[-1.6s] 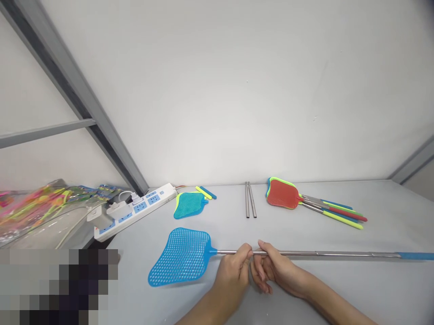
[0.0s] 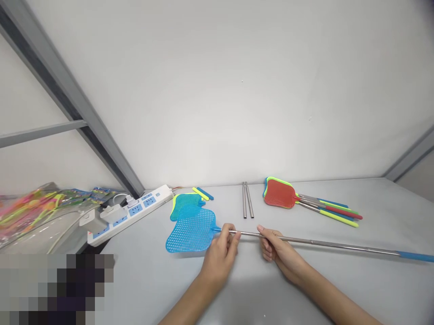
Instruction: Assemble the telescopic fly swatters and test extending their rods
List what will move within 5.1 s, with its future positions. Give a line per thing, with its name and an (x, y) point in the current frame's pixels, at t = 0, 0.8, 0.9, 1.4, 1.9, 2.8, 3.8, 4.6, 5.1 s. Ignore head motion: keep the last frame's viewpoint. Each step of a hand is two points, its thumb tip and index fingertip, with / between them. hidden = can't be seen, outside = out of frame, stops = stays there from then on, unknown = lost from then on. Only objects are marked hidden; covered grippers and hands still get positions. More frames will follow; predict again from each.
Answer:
blue telescopic fly swatter: (285, 238) (289, 238) (290, 236) (291, 237) (290, 235) (289, 227) (291, 226) (291, 228) (293, 231)
left hand: (239, 235)/(239, 236) (232, 232)/(227, 222) (232, 231)/(228, 223) (232, 230)/(229, 225) (230, 227)/(230, 218) (237, 244)/(235, 247) (241, 254)/(236, 262) stops
right hand: (261, 228)/(269, 248) (263, 225)/(268, 245) (263, 225)/(269, 245) (262, 226)/(267, 245) (263, 225)/(266, 241) (266, 225)/(273, 238) (274, 218)/(281, 239) (271, 223)/(280, 245) (267, 225)/(276, 248)

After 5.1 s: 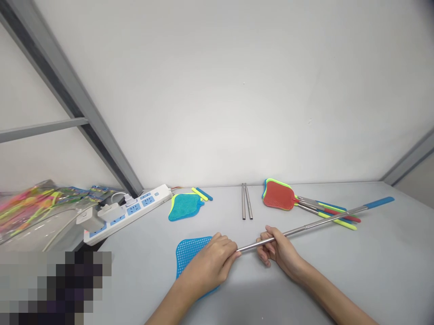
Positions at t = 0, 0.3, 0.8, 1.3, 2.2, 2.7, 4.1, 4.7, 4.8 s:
blue telescopic fly swatter: (292, 232) (291, 232) (290, 233) (289, 235) (289, 239) (292, 232) (285, 229) stops
left hand: (238, 253)/(235, 265) (239, 253)/(236, 264) (239, 252)/(235, 264) (239, 253)/(235, 265) (241, 256)/(237, 268) (247, 253)/(242, 262) (239, 247)/(242, 250) (237, 248)/(235, 252) (235, 247)/(234, 246)
right hand: (266, 225)/(274, 249) (265, 226)/(273, 250) (264, 226)/(270, 252) (262, 228)/(267, 257) (257, 232)/(258, 267) (262, 229)/(270, 255) (285, 215)/(293, 235) (288, 212)/(294, 231) (289, 211)/(297, 230)

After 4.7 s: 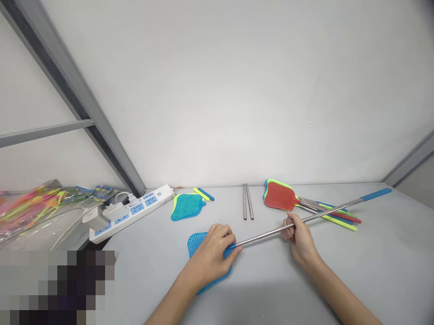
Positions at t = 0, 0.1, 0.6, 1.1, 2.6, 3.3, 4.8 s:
blue telescopic fly swatter: (285, 227) (286, 226) (287, 221) (280, 225) (285, 227) (288, 229) (277, 216)
left hand: (239, 247)/(237, 252) (237, 247)/(236, 246) (218, 219)/(212, 201) (213, 217)/(201, 206) (217, 222)/(203, 210) (221, 224)/(206, 213) (208, 211)/(198, 200)
right hand: (289, 213)/(295, 232) (290, 212)/(297, 231) (297, 209)/(304, 226) (285, 214)/(289, 235) (281, 215)/(285, 237) (278, 218)/(280, 240) (289, 207)/(290, 221)

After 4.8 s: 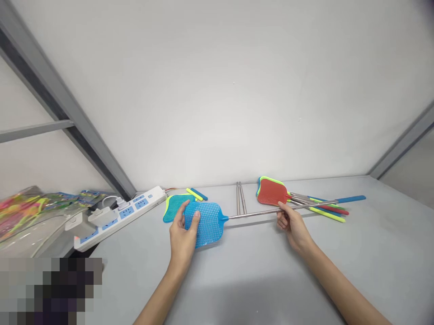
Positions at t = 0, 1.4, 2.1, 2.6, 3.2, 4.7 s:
blue telescopic fly swatter: (269, 212) (269, 221) (270, 222) (275, 221) (275, 221) (272, 223)
left hand: (199, 211)/(189, 200) (202, 216)/(198, 215) (200, 217)/(198, 217) (204, 217)/(199, 206) (203, 216)/(203, 205) (199, 213)/(203, 216)
right hand: (280, 203)/(281, 217) (306, 210)/(314, 217) (305, 211)/(314, 218) (312, 208)/(320, 217) (311, 209)/(320, 217) (307, 208)/(316, 216)

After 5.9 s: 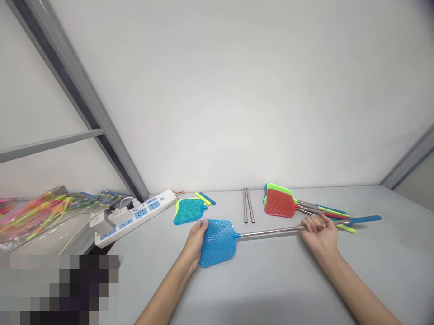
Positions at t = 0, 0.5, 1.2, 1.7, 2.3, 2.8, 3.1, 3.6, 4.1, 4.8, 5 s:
left hand: (212, 220)/(211, 224) (211, 220)/(212, 225) (208, 217)/(216, 219) (210, 220)/(216, 221) (214, 221)/(220, 220) (216, 220)/(223, 220) (216, 220)/(224, 218) (218, 220)/(228, 218) (227, 226)/(240, 227) (221, 223)/(246, 226) (219, 222)/(245, 224)

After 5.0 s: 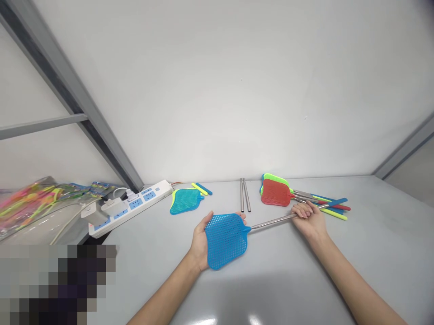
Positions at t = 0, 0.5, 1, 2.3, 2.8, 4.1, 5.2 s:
left hand: (215, 212)/(241, 213) (218, 214)/(227, 206) (214, 212)/(223, 214) (212, 211)/(234, 218) (214, 211)/(238, 217) stops

